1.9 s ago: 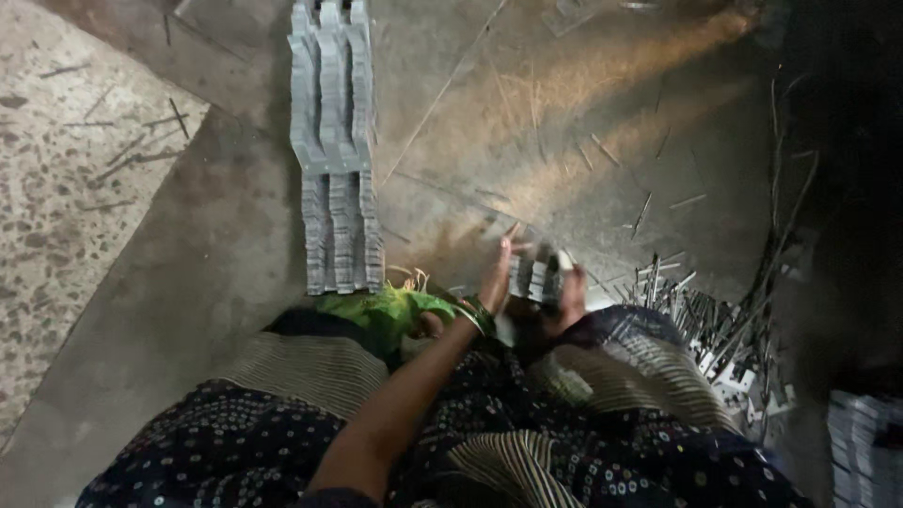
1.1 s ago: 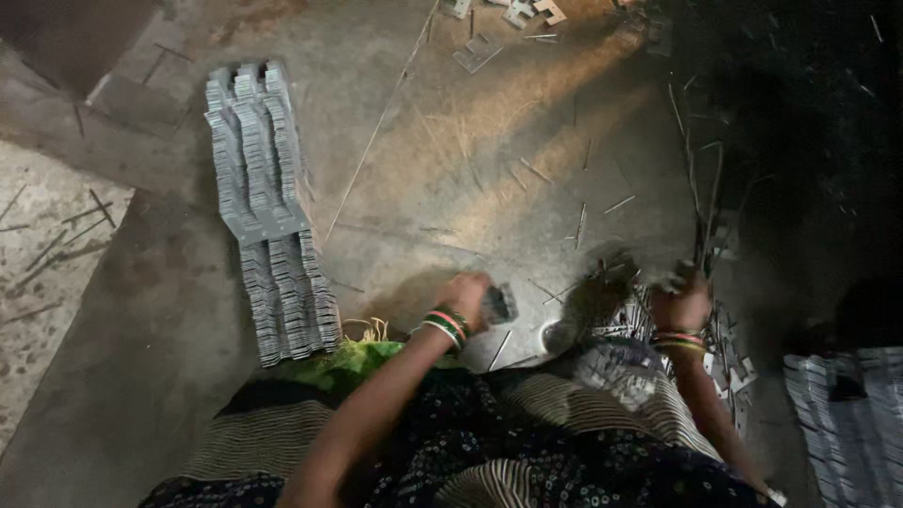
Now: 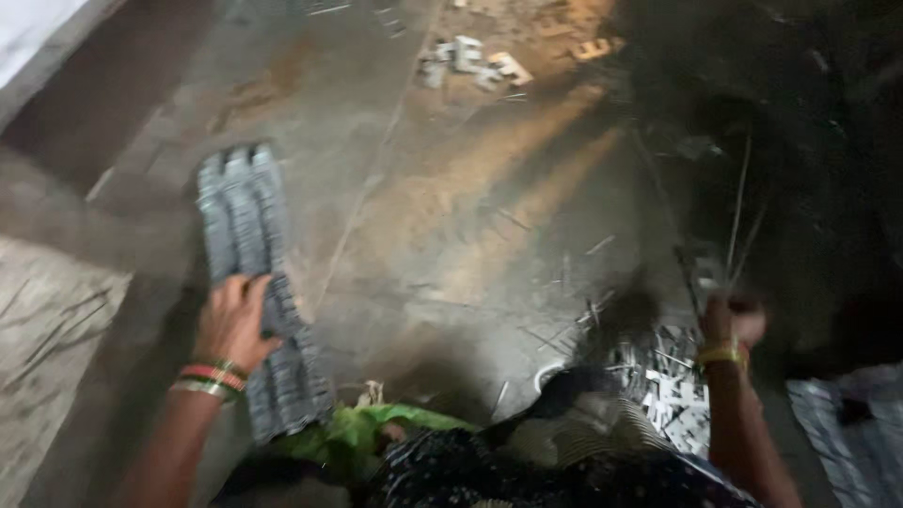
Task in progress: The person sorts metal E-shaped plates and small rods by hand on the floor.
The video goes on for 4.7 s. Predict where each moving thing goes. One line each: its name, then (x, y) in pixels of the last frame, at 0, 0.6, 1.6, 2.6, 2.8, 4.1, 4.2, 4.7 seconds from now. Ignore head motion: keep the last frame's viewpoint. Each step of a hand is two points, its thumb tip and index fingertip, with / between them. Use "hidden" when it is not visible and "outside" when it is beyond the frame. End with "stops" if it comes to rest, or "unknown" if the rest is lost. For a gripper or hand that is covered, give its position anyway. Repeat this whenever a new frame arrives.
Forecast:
V-shaped bent metal wire: (739, 233) hidden (659, 95) (479, 91) (526, 169) (554, 70) (548, 88) (555, 183)
left hand: (280, 342)/(268, 275) (283, 347)/(264, 281) (256, 360)/(240, 287) (253, 346)/(240, 272) (255, 344)/(245, 269) (264, 347)/(248, 275) (265, 344)/(250, 273) (265, 340)/(252, 267)
right hand: (750, 294)/(769, 295) (720, 243)/(729, 247) (635, 154)/(641, 148) (510, 157)/(513, 144) (578, 230)/(579, 216) (559, 125)/(568, 117) (562, 153)/(567, 141) (604, 261)/(612, 247)

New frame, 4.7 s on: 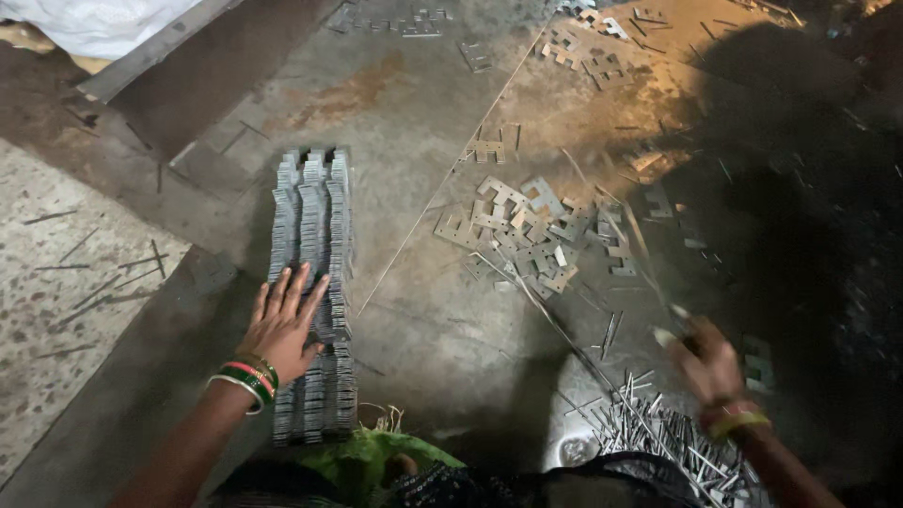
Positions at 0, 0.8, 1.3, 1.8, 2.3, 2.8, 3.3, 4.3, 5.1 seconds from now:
V-shaped bent metal wire: (638, 254) (646, 351) hidden hidden hidden (722, 231) hidden hidden hidden
long doubled wire with hooked tips: (576, 349) (576, 349) (609, 395) (613, 395) (608, 415) (581, 406) (595, 428) (631, 457) (636, 457)
left hand: (319, 346)/(326, 273) (361, 332)/(359, 264) (553, 339)/(538, 344) (563, 345)/(556, 350) (578, 388)/(574, 390) (575, 400)/(569, 404) (582, 416)/(571, 422) (600, 427)/(593, 421) (602, 422)/(595, 416)
right hand: (666, 339)/(675, 326) (722, 464)/(732, 443) (853, 354)/(876, 369) (807, 423)/(807, 426) (808, 459)/(816, 464) (720, 316)/(724, 308) (655, 416)/(664, 392) outside (822, 499)/(852, 493)

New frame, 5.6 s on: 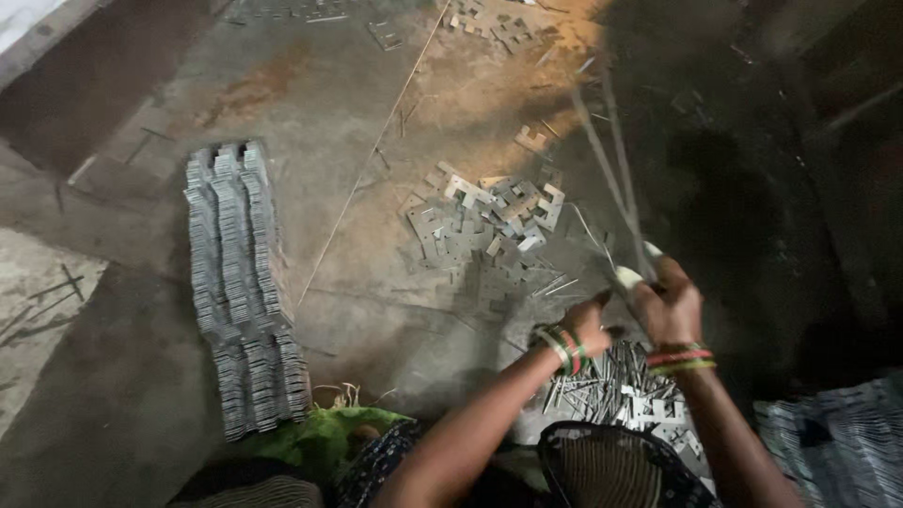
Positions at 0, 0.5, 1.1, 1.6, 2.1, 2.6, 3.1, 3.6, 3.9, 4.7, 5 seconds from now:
V-shaped bent metal wire: (621, 183) (493, 318) (429, 267) (537, 295) (547, 299) stops
long doubled wire with hooked tips: (624, 292) (619, 337) stops
loose bunch of E-shaped metal plates: hidden hidden hidden (370, 319) (383, 333) (369, 344) (369, 346) (373, 354) (376, 358) (373, 359) (381, 363)
left hand: (618, 333)/(605, 307) (489, 375)/(480, 367) (391, 351)/(380, 338) (360, 321)/(349, 292) (367, 320)/(371, 318) (368, 325)/(375, 319) (373, 338)/(350, 331) (357, 334)/(372, 331) (378, 347)/(379, 337) (374, 343)/(385, 346) (358, 340)/(391, 341)
right hand: (648, 295)/(648, 279) (547, 339)/(553, 317) (505, 329)/(508, 301) (593, 385)/(609, 362) (443, 394)/(458, 364) (463, 334)/(455, 309) (426, 330)/(440, 314) (415, 332)/(424, 300) (448, 341)/(441, 325) (448, 360)/(458, 326) (428, 351)/(421, 332)

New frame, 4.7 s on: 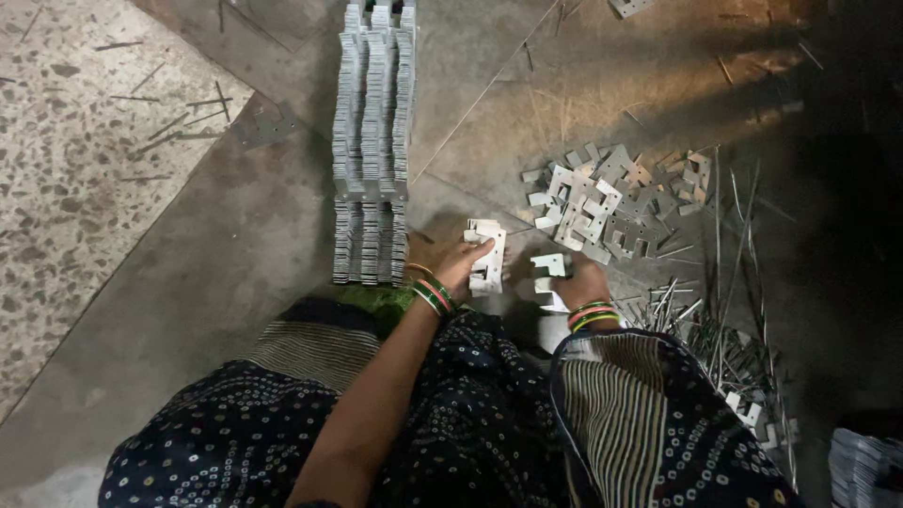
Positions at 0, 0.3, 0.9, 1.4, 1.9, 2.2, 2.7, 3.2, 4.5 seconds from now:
loose bunch of E-shaped metal plates: (485, 257) (499, 262) (503, 259) (507, 259) (503, 252) (496, 255) (503, 271) (506, 260) (507, 259)
left hand: (491, 243)/(498, 250) (485, 233)/(511, 246) (501, 237)/(519, 243) (507, 247)/(518, 252) (472, 223)/(511, 243) (485, 236)/(511, 242) (492, 239)/(509, 250) (486, 217)/(522, 239) (513, 263)/(523, 253)
right hand: (553, 284)/(574, 257) (547, 267)/(550, 246) (589, 218)/(599, 180) (579, 200)/(566, 160) (586, 242)/(581, 222) (604, 240)/(581, 221) (587, 243)/(562, 227) (614, 235)/(605, 227) (620, 282)/(637, 267)

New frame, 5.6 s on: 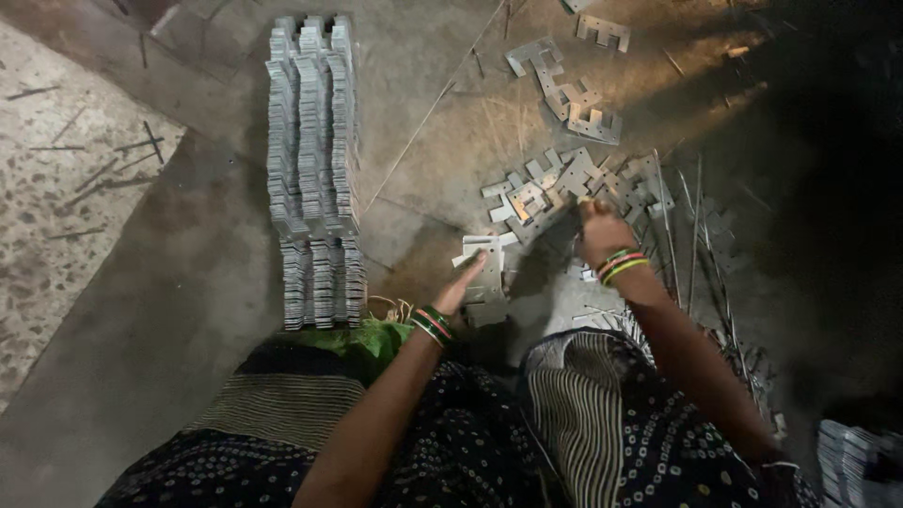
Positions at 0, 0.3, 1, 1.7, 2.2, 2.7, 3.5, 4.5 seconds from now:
loose bunch of E-shaped metal plates: (485, 274) (485, 271) (486, 276) (482, 272) (485, 278) (484, 280) (474, 268) (465, 279)
left hand: (477, 256)/(492, 251) (477, 245)/(503, 257) (493, 260)/(503, 261) (492, 262)/(502, 268) (481, 266)/(499, 266) (475, 253)/(492, 258) (481, 266)/(493, 262) (463, 259)/(480, 266)
right hand: (585, 235)/(593, 210) (594, 254)/(590, 242) (634, 242)/(618, 235) (610, 268)/(628, 268) (591, 264)/(608, 260) (588, 248)/(634, 222) (575, 255)/(593, 261) (568, 246)/(558, 208)

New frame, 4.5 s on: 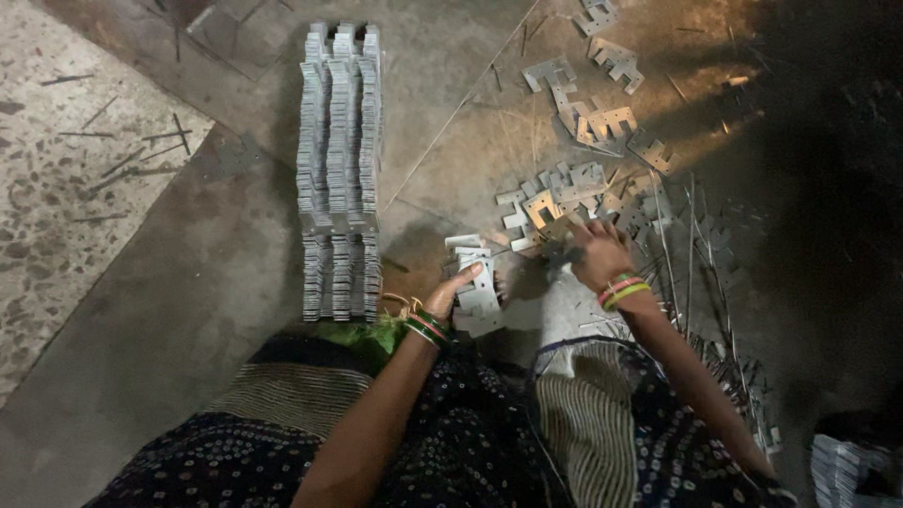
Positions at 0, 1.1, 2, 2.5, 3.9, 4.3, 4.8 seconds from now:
left hand: (475, 265)/(491, 274) (486, 260)/(503, 263) (485, 273)/(504, 277) (460, 252)/(483, 256) (461, 258)/(479, 260) (467, 255)/(488, 261) (473, 260)/(486, 260)
right hand: (580, 259)/(572, 221) (604, 241)/(584, 220) (573, 220)/(552, 192) (546, 237)/(544, 217) (613, 253)/(615, 223) (571, 254)/(567, 236) (588, 263)/(605, 255)

